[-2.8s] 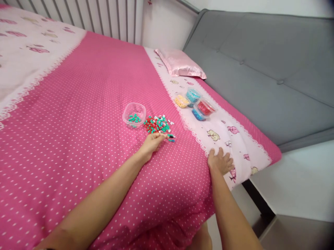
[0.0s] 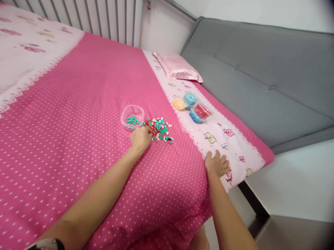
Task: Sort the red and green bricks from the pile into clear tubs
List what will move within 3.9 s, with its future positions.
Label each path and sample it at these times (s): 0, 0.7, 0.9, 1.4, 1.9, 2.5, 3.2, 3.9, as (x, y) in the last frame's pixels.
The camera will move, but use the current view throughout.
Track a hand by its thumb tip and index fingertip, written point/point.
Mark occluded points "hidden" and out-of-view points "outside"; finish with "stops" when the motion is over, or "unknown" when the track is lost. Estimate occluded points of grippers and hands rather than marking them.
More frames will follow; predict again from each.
handful of small green bricks: hidden hidden hidden (154, 132) hidden hidden hidden (147, 130)
left hand: (151, 134)/(152, 133) (155, 133)/(156, 133) (161, 130)/(160, 131) (158, 126)/(160, 125) (156, 125)/(156, 129) (147, 137)/(151, 134) (159, 130)/(158, 129) (150, 118)/(157, 125)

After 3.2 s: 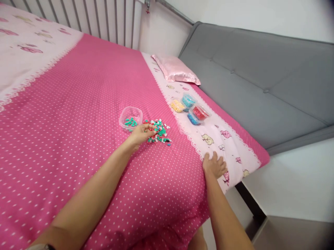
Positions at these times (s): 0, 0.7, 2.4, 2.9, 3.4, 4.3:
left hand: (157, 132)/(156, 131) (149, 120)/(155, 127) unknown

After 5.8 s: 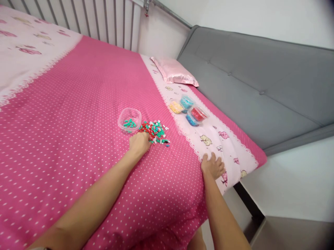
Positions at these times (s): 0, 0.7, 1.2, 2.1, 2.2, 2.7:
left hand: (151, 142)/(151, 141) (156, 135)/(154, 137) (153, 130)/(156, 135) (154, 144)/(155, 142) (154, 144)/(155, 142) (155, 133)/(152, 135)

